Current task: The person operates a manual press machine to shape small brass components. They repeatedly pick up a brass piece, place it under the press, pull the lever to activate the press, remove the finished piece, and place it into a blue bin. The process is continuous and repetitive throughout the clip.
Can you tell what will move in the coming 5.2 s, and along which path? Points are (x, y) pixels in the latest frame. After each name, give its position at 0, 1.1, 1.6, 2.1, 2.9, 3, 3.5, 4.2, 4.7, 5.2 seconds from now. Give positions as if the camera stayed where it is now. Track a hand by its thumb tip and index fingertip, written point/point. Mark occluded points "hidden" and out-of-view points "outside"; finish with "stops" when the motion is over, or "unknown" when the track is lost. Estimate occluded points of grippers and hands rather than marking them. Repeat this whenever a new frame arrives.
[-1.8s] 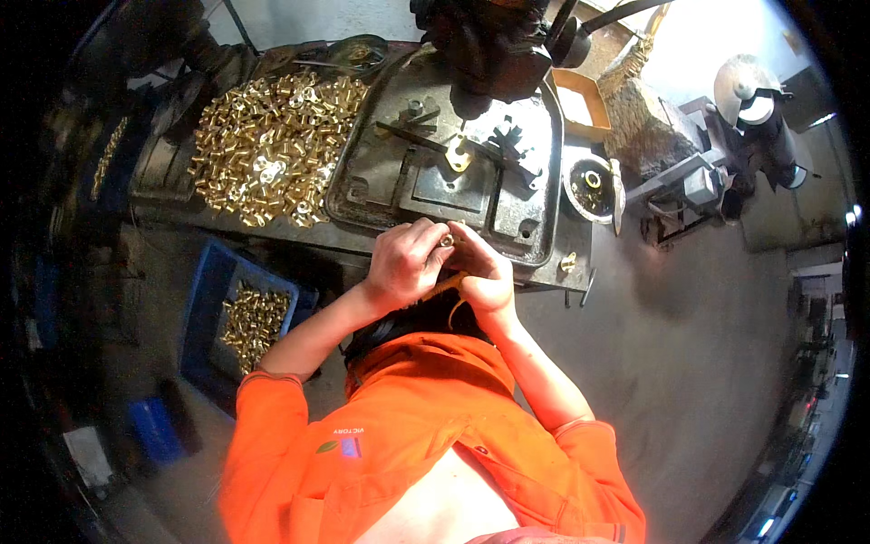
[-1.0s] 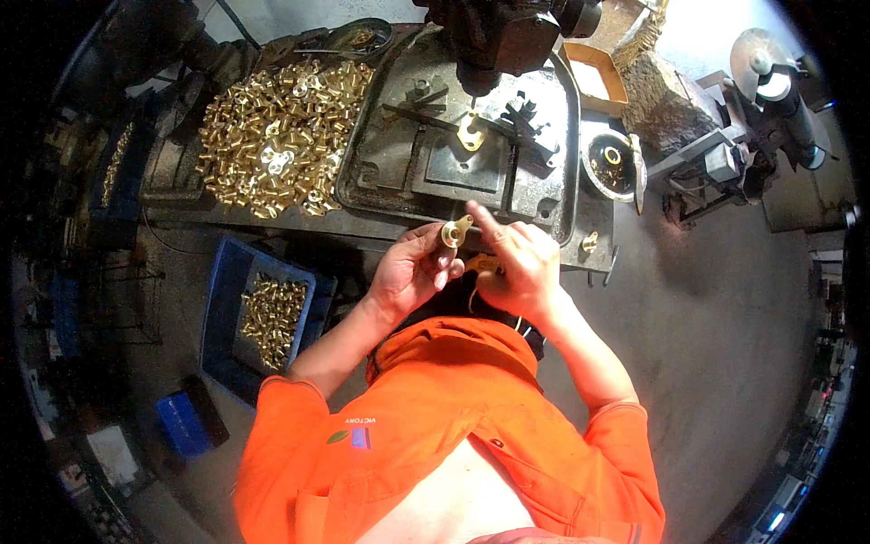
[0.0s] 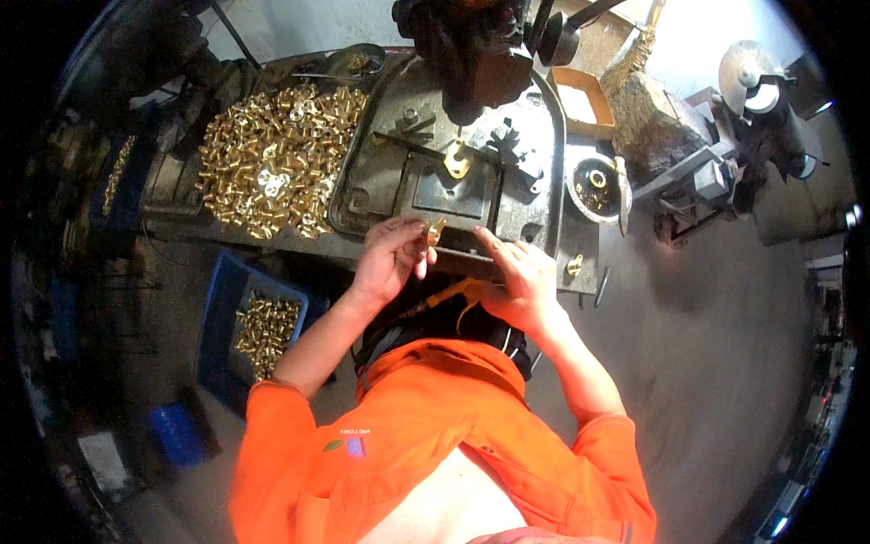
small brass flanged fitting: (434, 231) (459, 153) (466, 155) (467, 159) (460, 154) stops
metal press lever: (595, 11) (595, 11) outside (531, 62) (579, 100) (586, 110) (583, 124) (574, 130) (575, 133) (586, 127)
left hand: (415, 223)/(428, 225) (471, 171)/(461, 156) (479, 188)/(467, 163) (467, 189)/(465, 158) (464, 179)/(457, 175) (461, 178)/(458, 168) stops
right hand: (491, 288)/(483, 226) (634, 194)/(620, 146) unknown

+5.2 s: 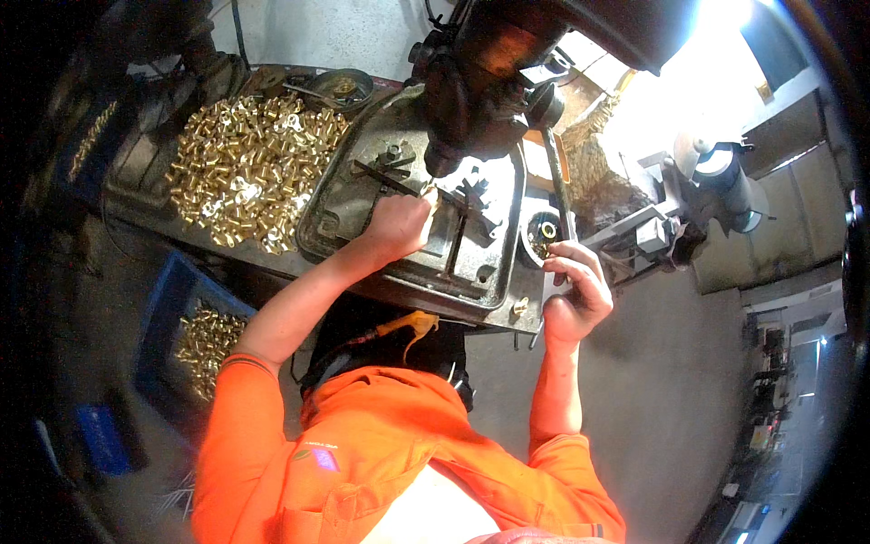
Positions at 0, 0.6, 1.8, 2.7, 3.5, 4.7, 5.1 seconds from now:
small brass flanged fitting: (430, 194) (430, 194) (430, 197) (197, 316) hidden hidden hidden
metal press lever: (559, 188) (583, 180) (611, 82) (607, 81) (581, 74) (577, 74) (587, 71)
orange air blow gun: (413, 321) (413, 321) (413, 321) (413, 321) (402, 347) (369, 242) (384, 228)
left hand: (423, 217)/(423, 206) (424, 217)/(418, 218) (434, 199)/(424, 192) (200, 320)/(195, 312) (386, 363)/(382, 352) (351, 265)/(346, 249) (365, 251)/(362, 239)
right hand: (556, 296)/(552, 262) (585, 248)/(599, 261) (672, 53)/(677, 43) (670, 58)/(664, 48) (645, 61)/(643, 55) (637, 56)/(638, 48) (636, 53)/(638, 44)

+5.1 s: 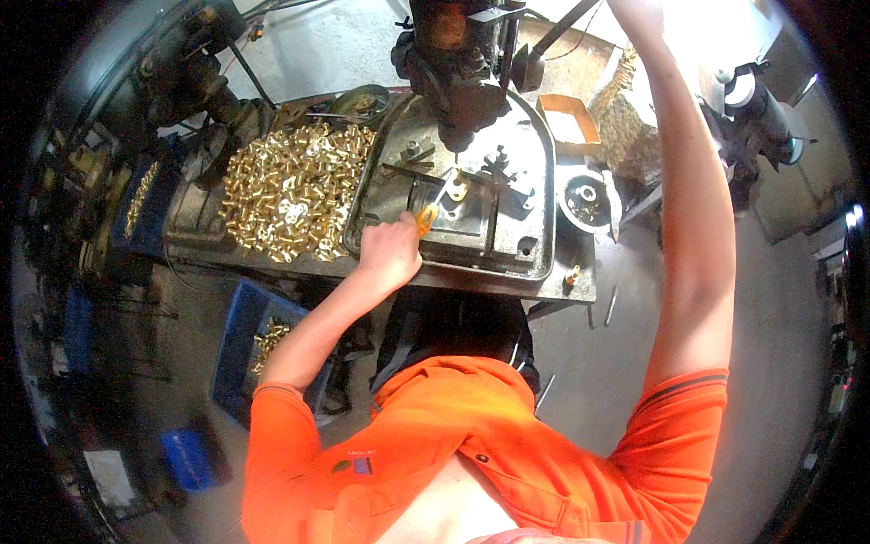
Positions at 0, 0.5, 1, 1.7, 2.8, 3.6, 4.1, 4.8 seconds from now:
orange air blow gun: (424, 220) (423, 225) (448, 315) (466, 310) stops
left hand: (407, 243)/(402, 233) (407, 247)/(403, 235) (445, 334)/(444, 316) (451, 332)/(449, 319) (387, 305)/(397, 284) (341, 139)/(343, 128) (347, 155)/(347, 148) (460, 267)/(457, 259)
right hand: outside outside outside (449, 437)/(383, 421) (553, 350)/(516, 321) (555, 338)/(535, 309) (550, 340)/(532, 312) (490, 295)/(466, 244)

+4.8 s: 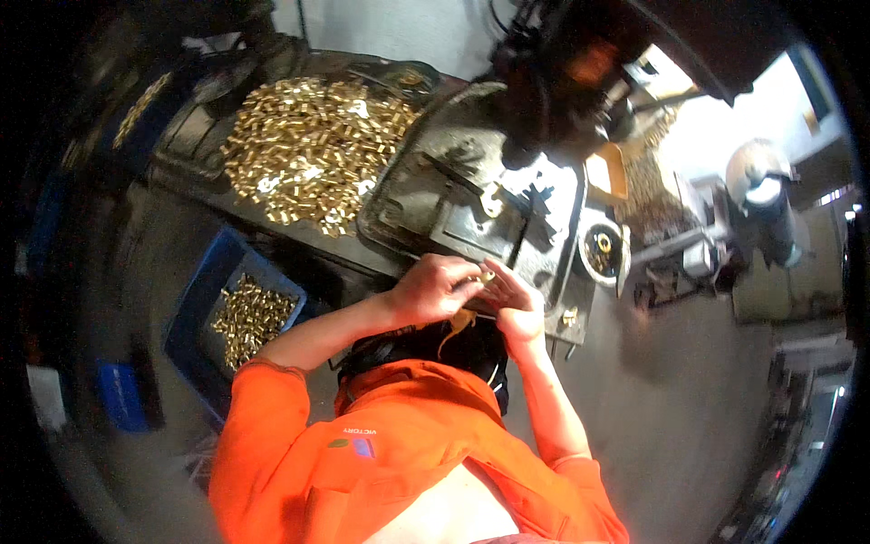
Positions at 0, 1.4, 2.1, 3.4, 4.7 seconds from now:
small brass flanged fitting: (485, 277) (498, 199) stops
metal press lever: (672, 99) (672, 99) (679, 103) (647, 183) (612, 195)
left hand: (480, 287)/(479, 278) (503, 201)/(492, 193) (509, 227)/(498, 212) (491, 226)/(497, 194) (496, 222)/(491, 211)
right hand: (498, 321)/(487, 263) (549, 334)/(538, 295) (760, 112)/(750, 89) (678, 283)/(675, 280) (590, 296)/(593, 276)

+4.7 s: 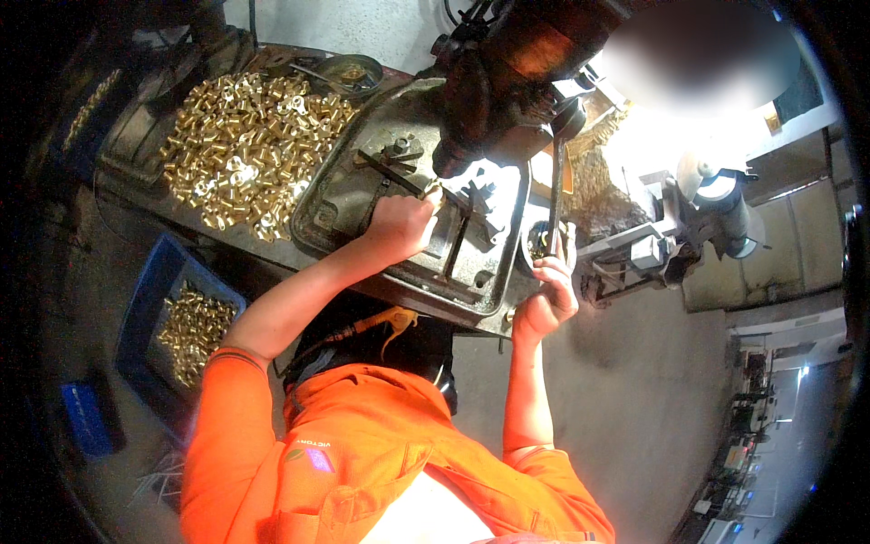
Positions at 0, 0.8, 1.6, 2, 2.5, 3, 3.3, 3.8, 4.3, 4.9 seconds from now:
small brass flanged fitting: (434, 194) (434, 193) (433, 195) (433, 193) (435, 194) (428, 201) (242, 277) hidden hidden hidden
metal press lever: (556, 190) (572, 208) (606, 207) (617, 188) (636, 137) (628, 95) (609, 105) stops
orange air blow gun: (391, 317) (391, 317) (391, 317) (391, 317) (391, 317) (391, 317) (391, 317) (391, 317) (403, 337) (346, 264)
left hand: (434, 220)/(429, 208) (429, 218)/(424, 211) (430, 217)/(436, 188) (432, 217)/(437, 191) (429, 213)/(432, 195) (427, 204)/(421, 192) (243, 275)/(239, 274) (188, 340)/(180, 334) (353, 361)/(360, 327) (344, 285)/(325, 263)
right hand: (534, 294)/(536, 274) (556, 347)/(554, 320) (609, 311)/(625, 269) (610, 251)/(634, 247) (672, 150)/(704, 162) (683, 136)/(707, 107) (461, 361)/(444, 338) (416, 327)/(406, 310) (407, 369)/(387, 355) (391, 357)/(372, 334)

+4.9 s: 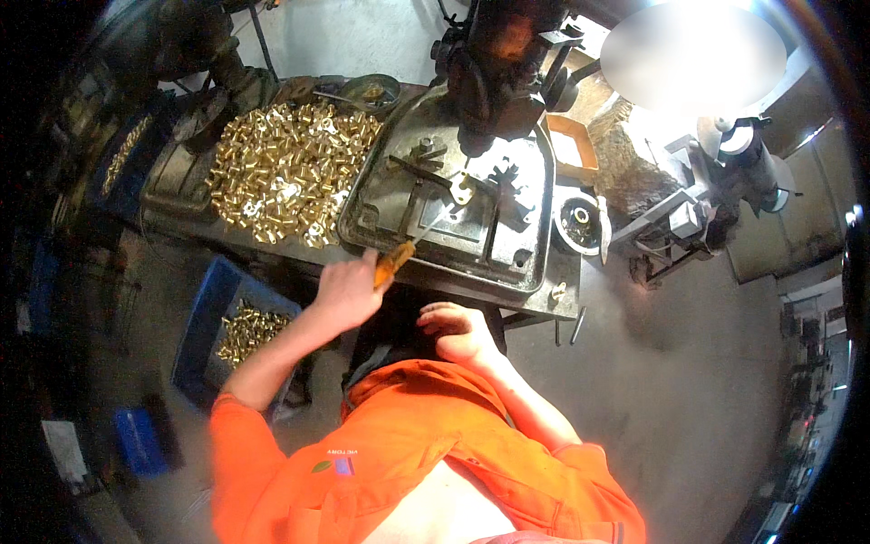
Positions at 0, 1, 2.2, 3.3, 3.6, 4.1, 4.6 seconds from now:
small brass flanged fitting: hidden hidden hidden (362, 221) (439, 250) (435, 288) (431, 275)
orange air blow gun: (391, 262) (418, 234) (431, 312) stops
left hand: (390, 279)/(371, 262) (400, 254)/(392, 247) (309, 220)/(312, 205) (340, 238)/(354, 216) (407, 271)/(427, 254) (429, 297)/(434, 283) (412, 270)/(425, 270)
right hand: (442, 343)/(421, 321) (469, 360)/(450, 341) (472, 349)/(463, 329) (472, 342)/(454, 306) (447, 314)/(437, 253) (446, 327)/(437, 267) (454, 335)/(449, 273)

